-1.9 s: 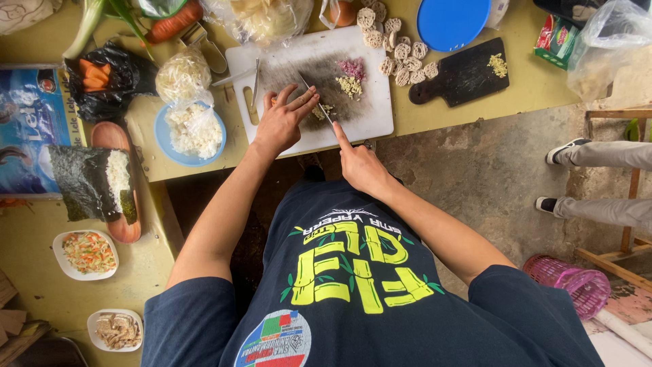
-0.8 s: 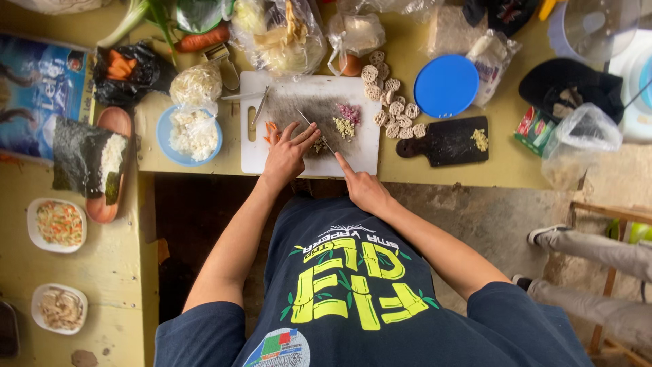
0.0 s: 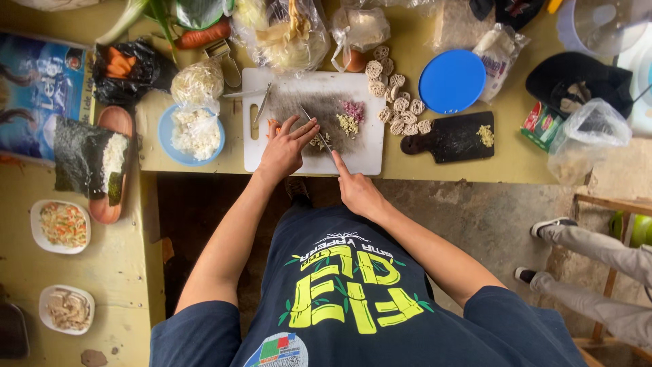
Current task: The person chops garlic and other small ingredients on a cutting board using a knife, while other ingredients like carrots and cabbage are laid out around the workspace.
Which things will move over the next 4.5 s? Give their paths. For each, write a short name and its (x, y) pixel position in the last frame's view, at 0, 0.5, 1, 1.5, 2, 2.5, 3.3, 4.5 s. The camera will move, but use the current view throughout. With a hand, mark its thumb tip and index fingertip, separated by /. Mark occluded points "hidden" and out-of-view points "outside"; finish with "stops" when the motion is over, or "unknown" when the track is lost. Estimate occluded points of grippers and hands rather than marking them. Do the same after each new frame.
right hand: (339, 180)/(337, 147) (335, 183)/(336, 151) (339, 177)/(334, 144) (344, 169)/(335, 140) (345, 167)/(336, 139) (342, 173)/(337, 143) (337, 175)/(336, 145) (329, 180)/(335, 150)

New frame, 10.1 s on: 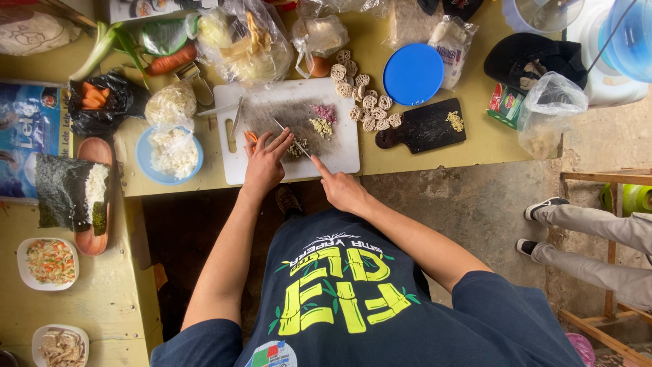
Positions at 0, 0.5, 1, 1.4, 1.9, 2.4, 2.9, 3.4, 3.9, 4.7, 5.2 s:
right hand: (322, 183)/(316, 153) (332, 172)/(319, 146) (337, 163)/(324, 142) (329, 172)/(320, 146) (326, 175)/(319, 147) (324, 177)/(319, 149) (322, 182)/(320, 154) (320, 186)/(320, 156) (318, 187)/(319, 157) stops

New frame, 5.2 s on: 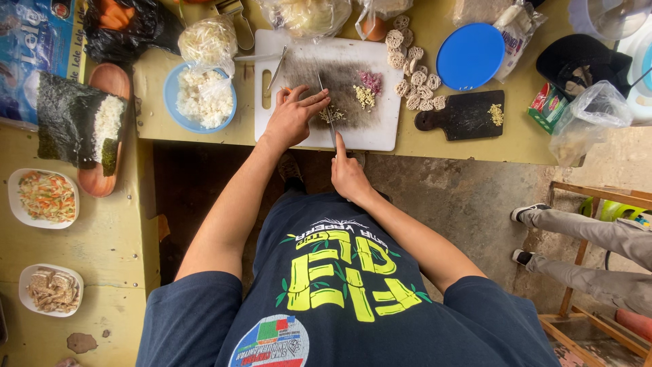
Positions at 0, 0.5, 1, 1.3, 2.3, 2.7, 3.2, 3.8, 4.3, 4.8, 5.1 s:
kitchen knife with steel blade: (330, 115) (329, 116) (330, 117) (329, 118) (333, 110) (334, 110) (333, 103) stops
right hand: (332, 160)/(341, 131) (330, 162)/(340, 134) (329, 164)/(343, 132) (325, 163)/(341, 132) (343, 160)/(349, 127) (351, 154)/(351, 121) (360, 143)/(354, 113) (359, 140)/(352, 114) (355, 141)/(351, 112) stops

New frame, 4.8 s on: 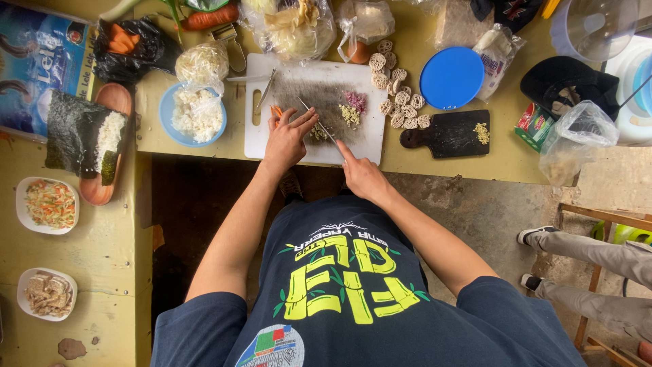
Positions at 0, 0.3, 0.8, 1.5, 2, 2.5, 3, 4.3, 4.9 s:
right hand: (343, 164)/(341, 138) (343, 166)/(341, 140) (340, 166)/(340, 141) (335, 174)/(339, 148) (337, 174)/(341, 149) (335, 178)/(340, 153) (333, 177)/(338, 149) (343, 171)/(342, 141) (348, 165)/(344, 138)

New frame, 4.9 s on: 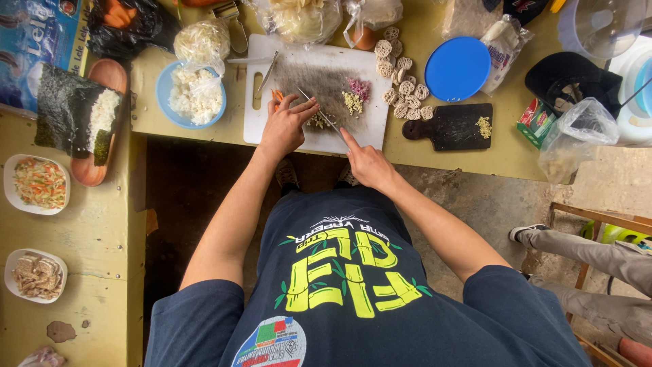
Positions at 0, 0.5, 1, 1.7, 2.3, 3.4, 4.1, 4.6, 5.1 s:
right hand: (347, 153)/(344, 125) (352, 150)/(347, 125) (349, 150)/(345, 126) (354, 148)/(347, 124) (342, 158)/(343, 133) (338, 164)/(342, 141) (334, 167)/(340, 146) (330, 169)/(338, 145) (326, 170)/(335, 152)

